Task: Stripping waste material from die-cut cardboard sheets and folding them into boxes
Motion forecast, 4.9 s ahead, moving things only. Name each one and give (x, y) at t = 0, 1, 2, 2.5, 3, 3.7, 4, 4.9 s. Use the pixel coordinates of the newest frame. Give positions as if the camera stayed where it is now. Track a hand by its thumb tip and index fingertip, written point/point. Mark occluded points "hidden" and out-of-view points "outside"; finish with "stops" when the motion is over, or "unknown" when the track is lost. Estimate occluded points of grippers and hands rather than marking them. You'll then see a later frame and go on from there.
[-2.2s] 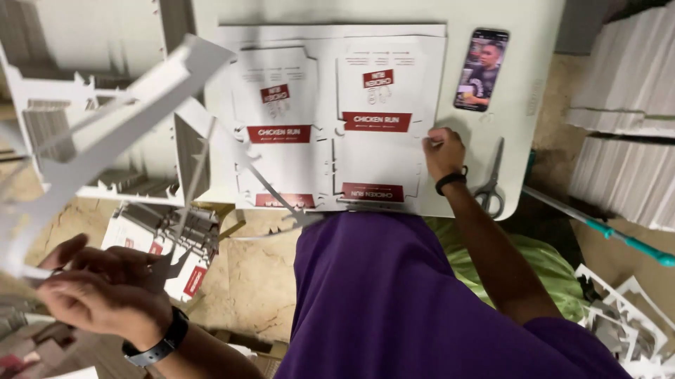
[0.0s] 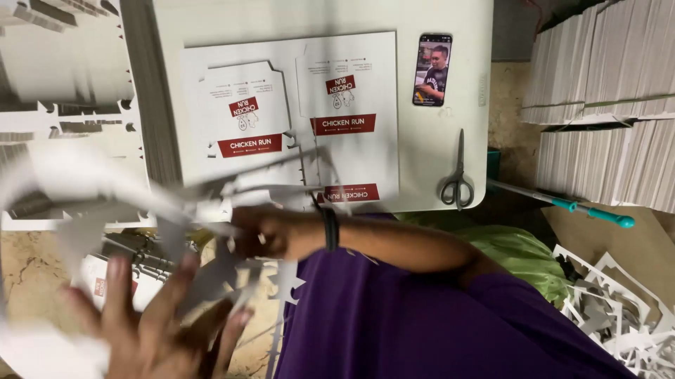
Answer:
white cardboard waste trim: (174, 226) (340, 233) (315, 325) outside outside hidden hidden hidden
die-cut Chicken Run box blanks: (251, 145) (251, 145) (251, 145) (251, 145) (251, 145) (251, 145) (251, 141) (216, 245)
left hand: (251, 306)/(235, 288) (342, 237)/(341, 213) (317, 306)/(307, 316) outside outside (285, 270)/(291, 247) (228, 211)/(204, 201) (179, 301)/(188, 297)
right hand: (237, 253)/(231, 246) (318, 263)/(319, 209) (305, 342)/(333, 328) outside outside (481, 364)/outside outside (434, 297)/(450, 294)

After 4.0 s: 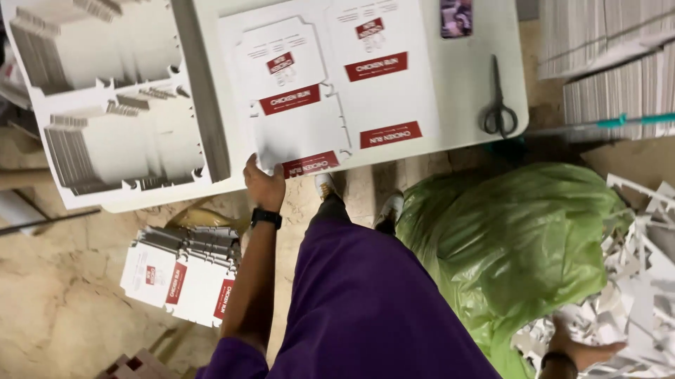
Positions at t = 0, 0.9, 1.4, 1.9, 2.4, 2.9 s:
die-cut Chicken Run box blanks: (291, 101) (288, 161) (162, 364) (166, 293) (167, 285) (167, 285)
left hand: (278, 167)/(254, 160) (265, 208)/(270, 209) outside (205, 313)/(210, 311) (276, 277)/(281, 279) (268, 175)/(250, 170)
right hand: (555, 314)/(626, 347) (504, 205)/(522, 197) (447, 164)/(449, 153) (357, 239)/(360, 229) (383, 254)/(383, 255) (438, 163)/(442, 159)

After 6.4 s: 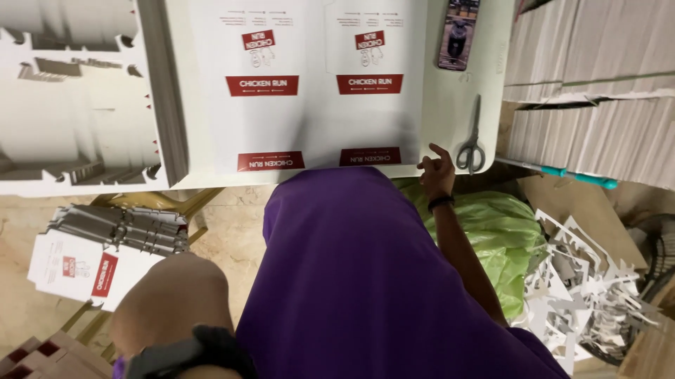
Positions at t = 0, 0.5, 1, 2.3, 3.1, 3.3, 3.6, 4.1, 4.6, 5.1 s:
right hand: (427, 158)/(430, 146) (419, 165)/(419, 154) (415, 171)/(419, 161) (406, 166)/(419, 157) (402, 169)/(418, 157) (401, 168)/(419, 158) (401, 167)/(417, 157) (411, 156)/(416, 150) stops

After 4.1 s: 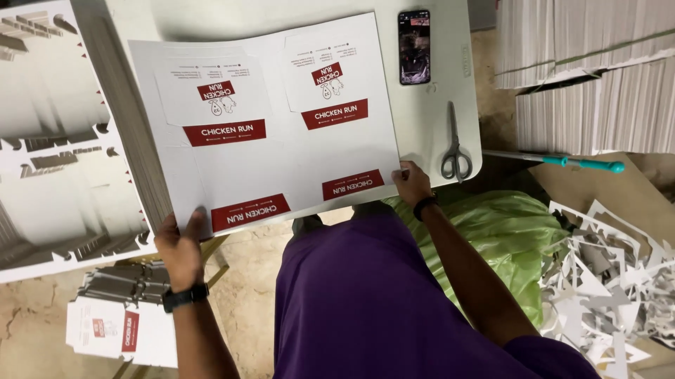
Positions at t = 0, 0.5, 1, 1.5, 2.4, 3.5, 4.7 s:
printed Chicken Run cardboard sheets: (277, 123) (283, 124) (285, 126) (277, 131) (270, 153) (276, 152) (278, 156)
left hand: (197, 205)/(193, 207) (222, 203)/(203, 207) (204, 207)/(194, 206) (209, 200)/(199, 198) (266, 241)/(252, 242) (330, 207)/(329, 212) (335, 213)/(341, 234)
right hand: (392, 173)/(398, 165) (391, 172)/(397, 165) (392, 173)/(399, 166) (392, 171)/(399, 165) (347, 175)/(365, 176) (343, 208)/(312, 156) (343, 192)/(322, 153)

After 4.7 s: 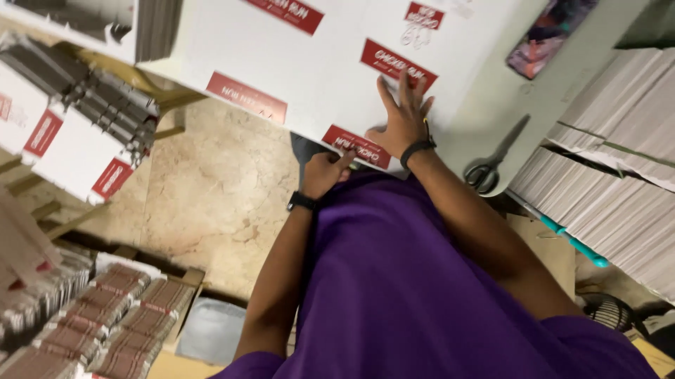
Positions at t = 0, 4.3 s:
printed Chicken Run cardboard sheets: (340, 47) (331, 34)
right hand: (371, 134)/(379, 78) (410, 174)/(403, 175)

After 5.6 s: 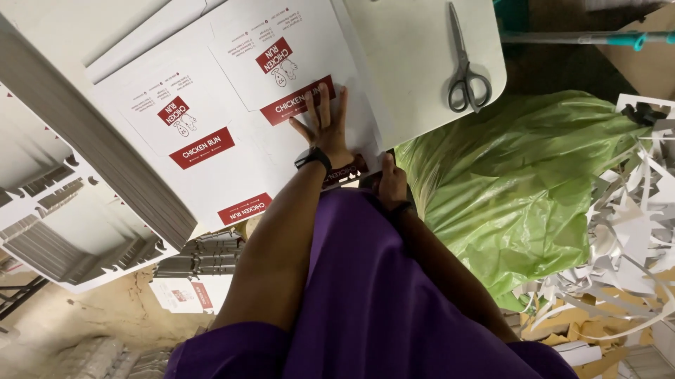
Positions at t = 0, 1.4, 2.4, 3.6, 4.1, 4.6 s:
printed Chicken Run cardboard sheets: (243, 121) (243, 121) (243, 121) (243, 121) (239, 117) (230, 113)
left hand: (344, 158)/(342, 88) (351, 160)/(340, 87) (337, 136)/(341, 85) (370, 117)/(357, 114) (368, 128)/(356, 128) (314, 32)/(228, 4)
right hand: (388, 151)/(377, 180) (382, 142)/(376, 163) (360, 145)/(377, 162) (352, 171)/(382, 178) (314, 4)/outside (326, 10)/(339, 19)

